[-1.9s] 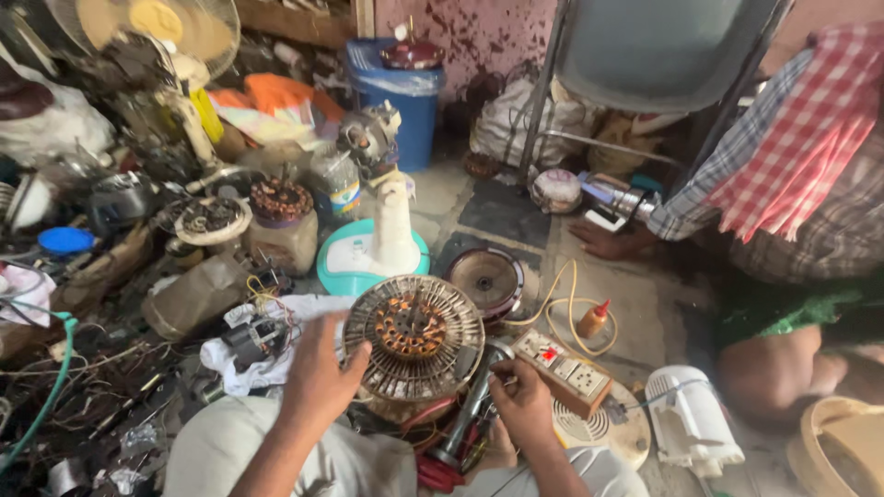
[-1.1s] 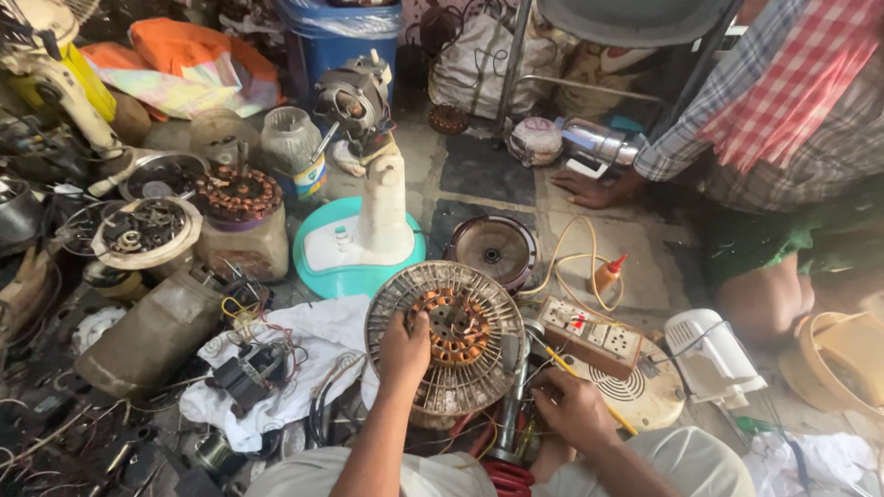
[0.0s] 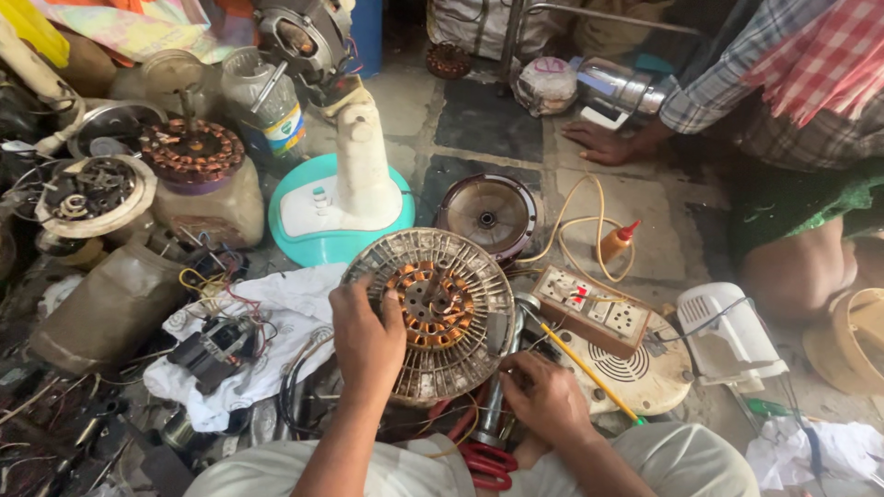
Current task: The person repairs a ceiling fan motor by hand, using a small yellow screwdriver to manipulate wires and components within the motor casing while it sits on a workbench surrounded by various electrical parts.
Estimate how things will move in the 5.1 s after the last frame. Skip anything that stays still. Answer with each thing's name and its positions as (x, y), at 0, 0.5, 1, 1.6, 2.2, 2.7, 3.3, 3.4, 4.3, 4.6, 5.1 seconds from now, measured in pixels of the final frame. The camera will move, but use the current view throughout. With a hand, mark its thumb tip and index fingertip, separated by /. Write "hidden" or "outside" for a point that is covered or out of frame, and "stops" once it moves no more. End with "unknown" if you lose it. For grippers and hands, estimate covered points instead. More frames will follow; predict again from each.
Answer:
left hand: (393, 292)/(368, 275) (451, 339)/(445, 319) (448, 314)/(441, 311) (442, 321)/(439, 313) (439, 309)/(438, 302) (430, 310)/(429, 303) (418, 312)/(416, 303) (418, 313)/(418, 302) (416, 320)/(421, 310) (422, 311)/(426, 302) (447, 327)/(446, 317)
right hand: (503, 377)/(505, 365) (470, 323)/(474, 313) (468, 318)/(465, 307) (483, 313)/(472, 302) (483, 333)/(460, 319) (480, 327)/(459, 312) (478, 328)/(456, 319) (481, 333)/(458, 318) (479, 326)/(457, 311) (477, 325)/(462, 317) (465, 323)/(465, 307)

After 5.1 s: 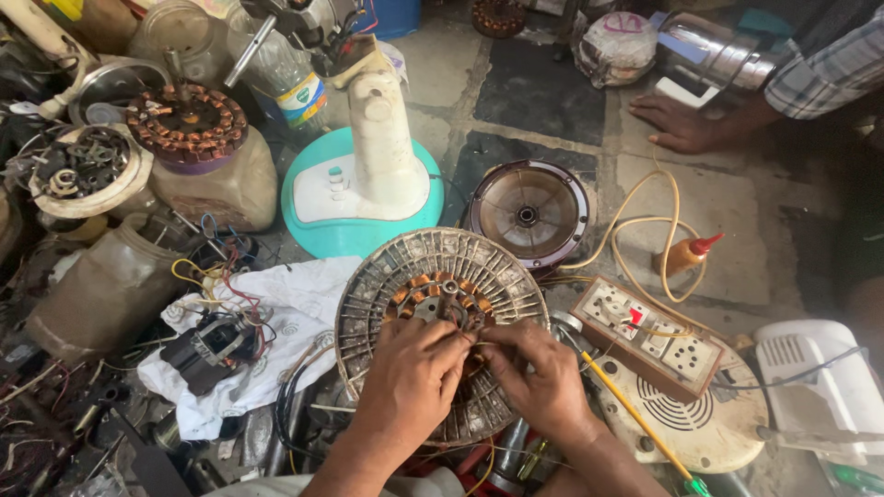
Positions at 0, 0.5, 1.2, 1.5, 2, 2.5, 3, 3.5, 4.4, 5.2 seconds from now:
left hand: (464, 359)/(464, 344) (454, 341)/(456, 341) (464, 346)/(454, 343) (469, 358)/(456, 346) (463, 350)/(437, 322) (455, 336)/(453, 314) (445, 333)/(439, 332) (412, 305)/(414, 295) (456, 316)/(443, 315) (463, 318)/(452, 321)
right hand: (486, 354)/(488, 334) (489, 348)/(491, 342) (494, 347)/(500, 342) (505, 338)/(510, 338) (515, 331)/(519, 330) (510, 330)/(514, 329) (509, 325)/(515, 323) (511, 325)/(515, 322) (512, 331)/(516, 327) (507, 330)/(511, 321)

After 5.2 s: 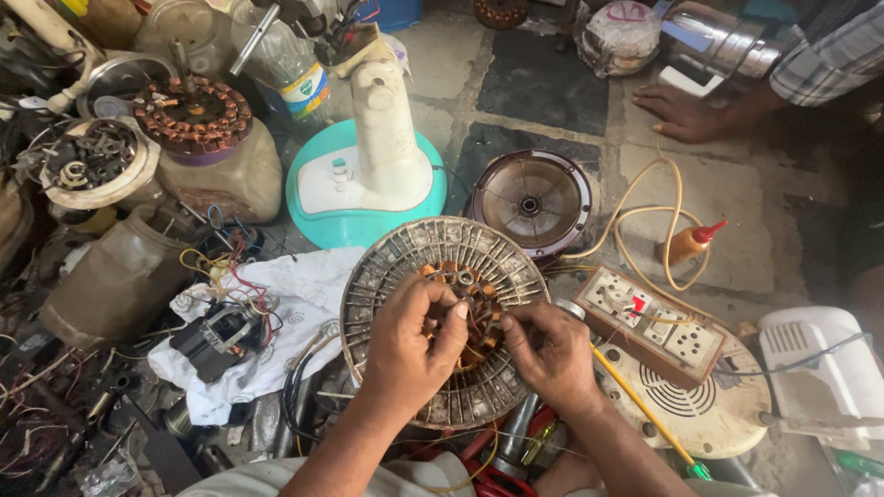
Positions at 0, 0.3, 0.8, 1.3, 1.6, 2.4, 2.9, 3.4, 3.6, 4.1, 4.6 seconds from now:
left hand: (461, 309)/(451, 312) (374, 286)/(382, 277) (437, 318)/(453, 293) (456, 319)/(460, 312) (454, 318)/(452, 315) (405, 297)/(414, 281) (407, 287)/(403, 297) (411, 286)/(396, 282) (411, 289)/(404, 293) (410, 289)/(404, 288) (411, 289)/(395, 281)
right hand: (506, 321)/(510, 313) (505, 324)/(510, 318) (485, 354)/(493, 351) (485, 349)/(487, 344) (477, 358)/(482, 351) (538, 327)/(535, 326) (479, 420)/(471, 366) (485, 410)/(476, 353) (486, 412)/(477, 360) (483, 412)/(467, 351) (495, 410)/(477, 344)

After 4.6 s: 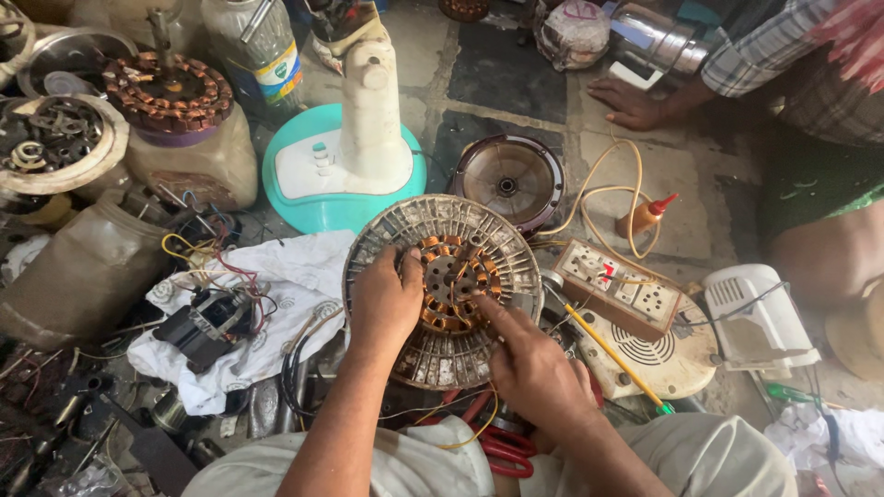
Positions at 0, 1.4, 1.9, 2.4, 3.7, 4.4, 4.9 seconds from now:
left hand: (414, 251)/(392, 247) (423, 246)/(408, 252) (422, 247)/(408, 251) (422, 248)/(411, 254) (426, 248)/(407, 251) (425, 247)/(408, 249) (431, 251)/(415, 259)
right hand: (501, 351)/(483, 294) (495, 340)/(501, 289) (499, 351)/(484, 308) (508, 343)/(491, 295) (500, 296)/(502, 291) (498, 306)/(502, 288) (505, 295)/(510, 290)

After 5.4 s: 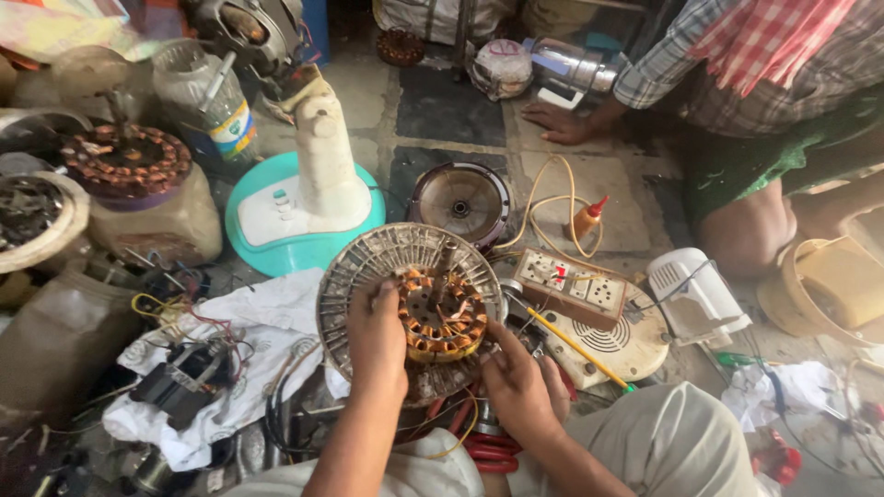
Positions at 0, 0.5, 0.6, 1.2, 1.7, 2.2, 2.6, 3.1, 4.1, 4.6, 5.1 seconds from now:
left hand: (390, 284)/(391, 279) (394, 287)/(387, 276) (402, 290)/(394, 277) (424, 288)/(404, 270) (423, 286)/(401, 271) (419, 284)/(402, 271) (420, 289)/(405, 273) (411, 282)/(408, 264) (411, 284)/(407, 266) (410, 283)/(406, 266) (393, 284)/(396, 270)
right hand: (485, 361)/(485, 328) (494, 366)/(494, 322) (490, 370)/(489, 325) (479, 346)/(485, 338) (466, 339)/(469, 321) (477, 331)/(487, 318) (545, 325)/(547, 307) (492, 383)/(470, 353) (506, 345)/(520, 306) (506, 342)/(512, 311) (505, 343)/(510, 313)

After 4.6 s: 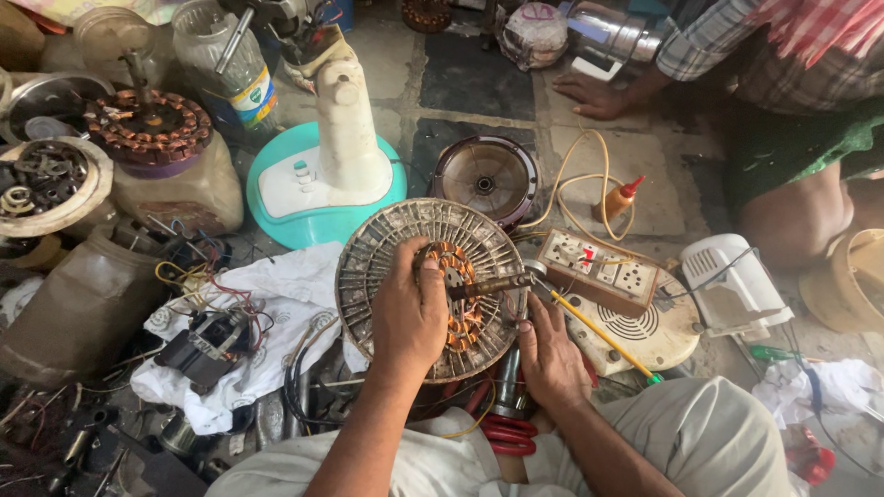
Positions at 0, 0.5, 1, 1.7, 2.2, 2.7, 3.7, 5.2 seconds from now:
right hand: (525, 323)/(532, 292) (524, 324)/(531, 294) (526, 318)/(539, 281) (508, 321)/(520, 289) (495, 325)/(502, 311) (481, 314)/(485, 298) (550, 316)/(552, 297) (508, 308)/(514, 274)

